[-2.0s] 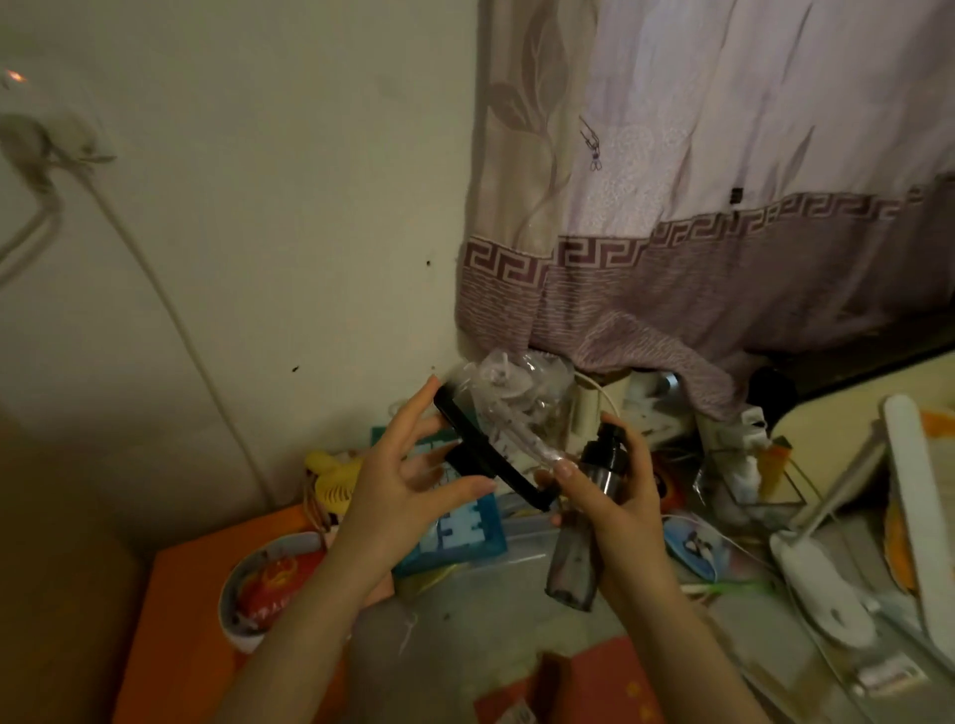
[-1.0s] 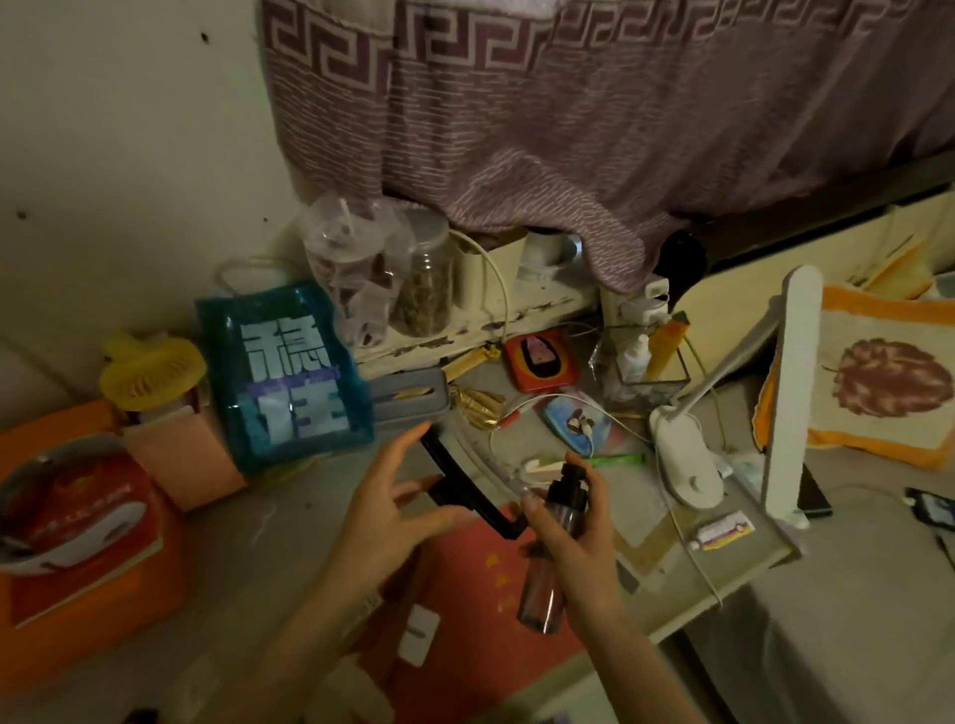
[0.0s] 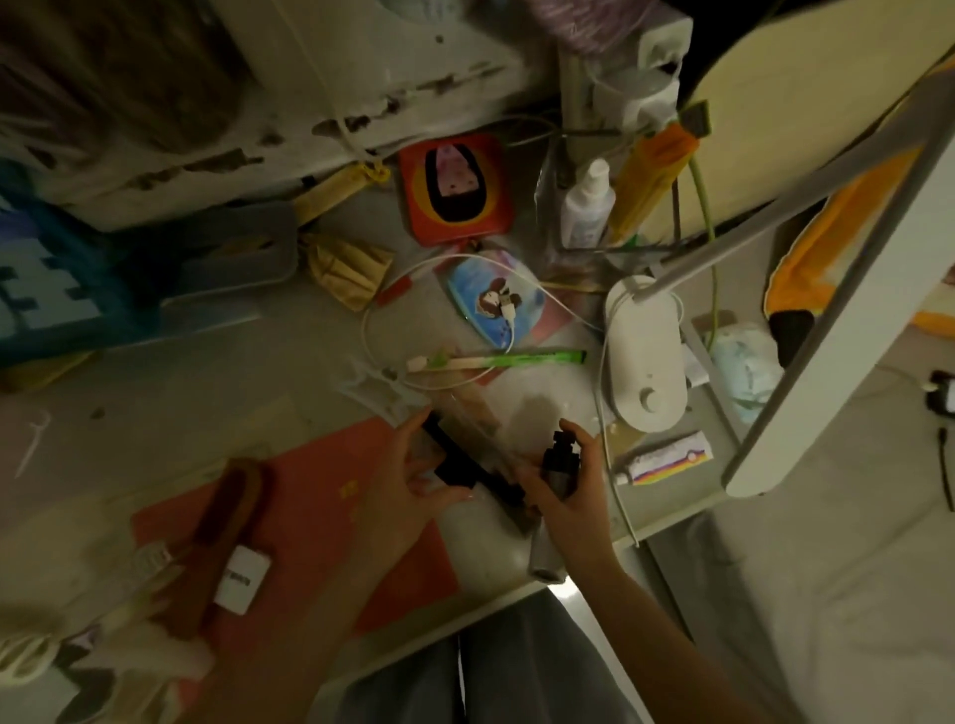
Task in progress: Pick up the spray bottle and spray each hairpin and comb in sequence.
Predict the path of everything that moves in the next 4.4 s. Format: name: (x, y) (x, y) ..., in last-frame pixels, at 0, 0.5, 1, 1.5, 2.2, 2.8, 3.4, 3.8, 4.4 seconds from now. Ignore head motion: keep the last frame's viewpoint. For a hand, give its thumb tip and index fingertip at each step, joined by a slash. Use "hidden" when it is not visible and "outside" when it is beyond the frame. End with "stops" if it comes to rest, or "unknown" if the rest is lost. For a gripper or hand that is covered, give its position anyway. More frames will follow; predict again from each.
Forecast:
clear spray bottle with black pump: (555, 505) (553, 510) (548, 509) (316, 588) outside outside outside hidden hidden
left hand: (469, 496)/(436, 415) (479, 489)/(438, 412) (412, 482)/(378, 428) (111, 595)/(50, 540) outside outside outside unknown
right hand: (524, 468)/(559, 425) (521, 471)/(568, 424) (506, 468)/(552, 405) (246, 549)/(280, 451) outside outside outside unknown

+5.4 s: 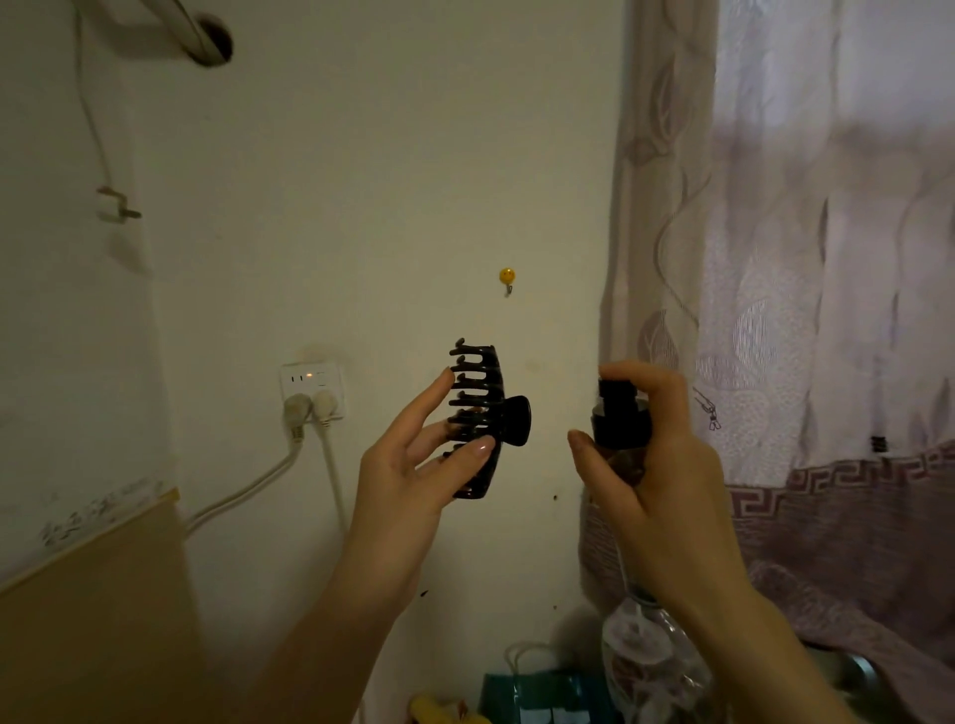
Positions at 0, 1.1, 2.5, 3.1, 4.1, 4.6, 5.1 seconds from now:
clear spray bottle with black pump: (630, 485) (616, 564) (637, 545) (684, 553) (648, 583) (672, 591) (666, 603)
black claw hair clip: (480, 419) (442, 437) (534, 504) (512, 513) (503, 520) stops
left hand: (486, 446)/(456, 368) (458, 463)/(428, 386) (500, 512)/(486, 449) (472, 506)/(465, 463) (476, 513)/(471, 462) stops
right hand: (567, 434)/(600, 383) (553, 511)/(593, 462) (585, 497)/(639, 421) (628, 507)/(671, 406) (596, 516)/(622, 474) (628, 525)/(655, 474) (620, 541)/(650, 491)

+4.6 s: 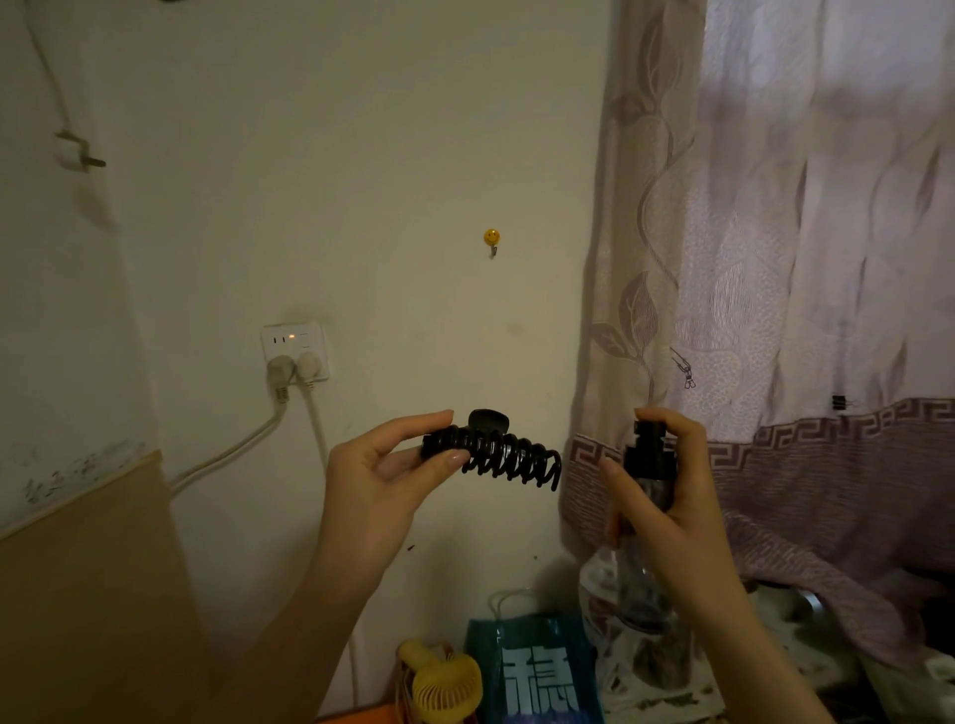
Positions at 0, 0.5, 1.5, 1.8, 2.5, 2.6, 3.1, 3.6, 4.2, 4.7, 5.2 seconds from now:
clear spray bottle with black pump: (645, 522) (639, 534) (654, 618) (699, 677) outside outside outside outside outside outside outside
black claw hair clip: (491, 452) (490, 457) (538, 544) (577, 592) outside outside outside outside outside outside outside
left hand: (464, 457)/(457, 410) (463, 462)/(455, 412) (504, 553)/(500, 504) (545, 597)/(540, 550) outside/(707, 718) outside outside outside outside outside outside
right hand: (606, 466)/(632, 418) (598, 481)/(627, 435) (599, 577)/(642, 492) (641, 631)/(684, 544) outside outside outside outside outside outside outside

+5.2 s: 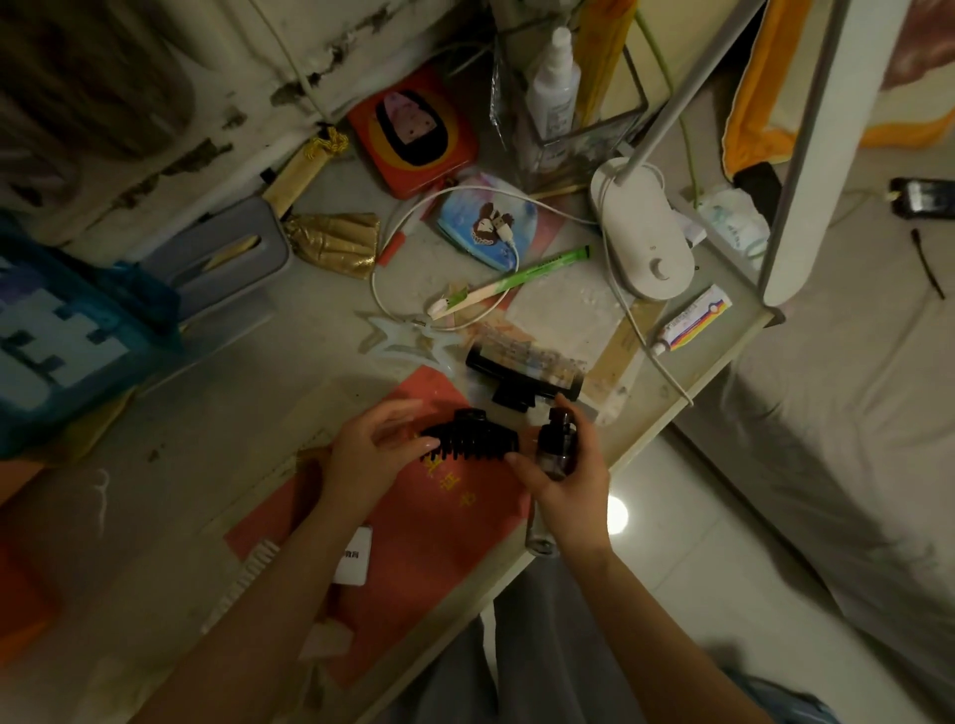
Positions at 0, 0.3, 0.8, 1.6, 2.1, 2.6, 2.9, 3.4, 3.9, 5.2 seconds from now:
clear spray bottle with black pump: (551, 481) (537, 479) (373, 546) outside outside outside outside outside hidden hidden
left hand: (436, 441)/(426, 402) (395, 441)/(368, 395) (185, 631)/(112, 602) outside/(45, 717) outside/(104, 670) outside/(63, 701) outside unknown
right hand: (509, 454)/(556, 395) (484, 460)/(519, 385) (292, 554)/(296, 452) outside/(107, 666) outside/(149, 658) outside/(139, 678) outside unknown

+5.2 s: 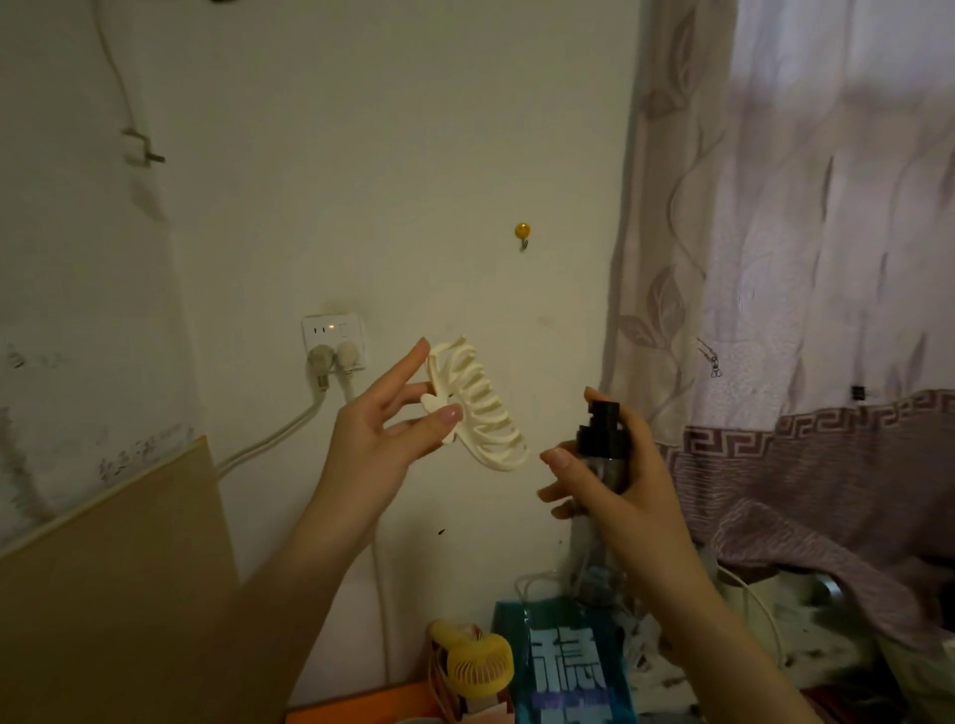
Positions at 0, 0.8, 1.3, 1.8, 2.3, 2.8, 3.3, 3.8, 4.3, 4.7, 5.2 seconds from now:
clear spray bottle with black pump: (600, 502) (611, 399) (614, 422) (614, 474) (612, 476) (590, 485) (615, 477) (613, 479) (603, 472) (605, 471) (597, 486)
cream claw hair clip: (475, 405) (481, 375) (470, 368) (474, 372) (484, 380) (492, 392) (499, 419) (496, 429) (509, 428) (514, 432) (513, 440)
left hand: (455, 407)/(429, 334) (460, 371)/(438, 296) (454, 365)/(429, 292) (457, 370)/(435, 295) (468, 376)/(447, 303) (487, 401)/(450, 328) (486, 405)/(470, 328) (484, 413)/(489, 373) (477, 411)/(477, 389) (487, 413)/(490, 388) (535, 492)/(532, 396)
right hand: (550, 458)/(580, 388) (557, 344)/(577, 297) (556, 375)/(580, 325) (560, 419)/(583, 384) (557, 437)/(605, 349) (544, 438)/(585, 364) (559, 441)/(587, 362) (562, 442)/(587, 364) (560, 437)/(603, 350) (567, 435)/(601, 358) (572, 421)/(589, 389)

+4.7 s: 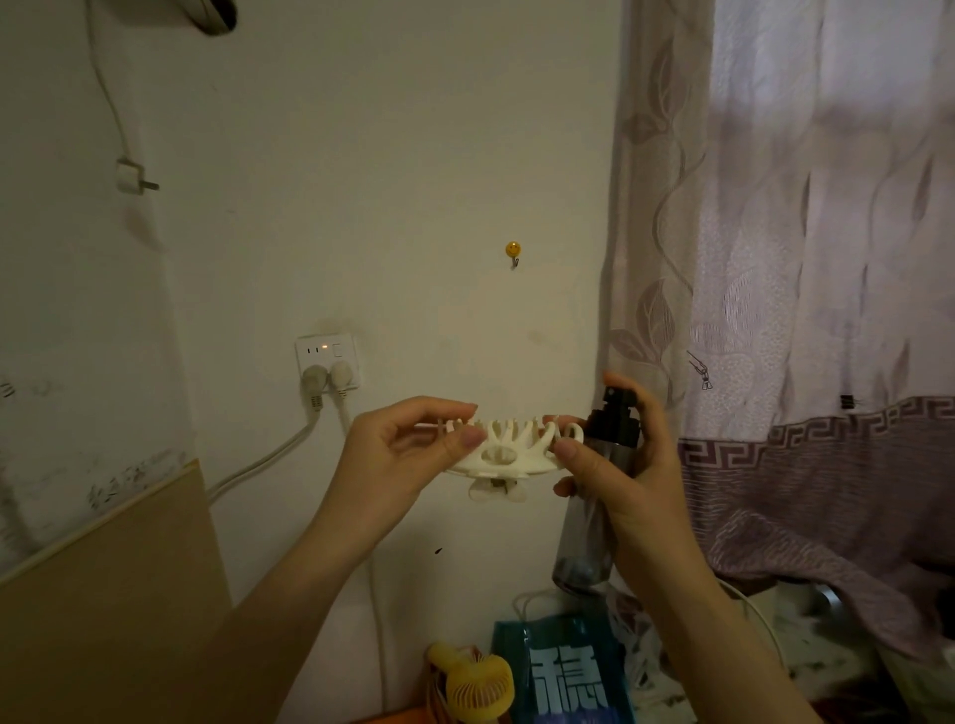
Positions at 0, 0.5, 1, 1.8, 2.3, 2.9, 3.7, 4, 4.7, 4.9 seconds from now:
clear spray bottle with black pump: (598, 490) (592, 504) (588, 517) (587, 517) (583, 529) (589, 544) (606, 548) (606, 569) outside outside
cream claw hair clip: (507, 452) (508, 460) (507, 461) (476, 446) (476, 448) (477, 449) (488, 487) (499, 526) (579, 661) outside
left hand: (480, 434)/(483, 409) (529, 513)/(525, 416) (526, 497)/(522, 423) (469, 447)/(459, 411) (471, 445)/(464, 404) (467, 445)/(462, 408) (477, 488)/(474, 443) (489, 532)/(490, 480) (571, 667)/(560, 595) outside/(622, 669)
right hand: (560, 455)/(591, 376) (565, 440)/(582, 407) (566, 439)/(584, 413) (540, 469)/(583, 395) (539, 472)/(563, 437) (547, 487)/(571, 449) (554, 508)/(608, 416) (556, 533)/(598, 438) (625, 680)/(658, 595) outside/(742, 695)

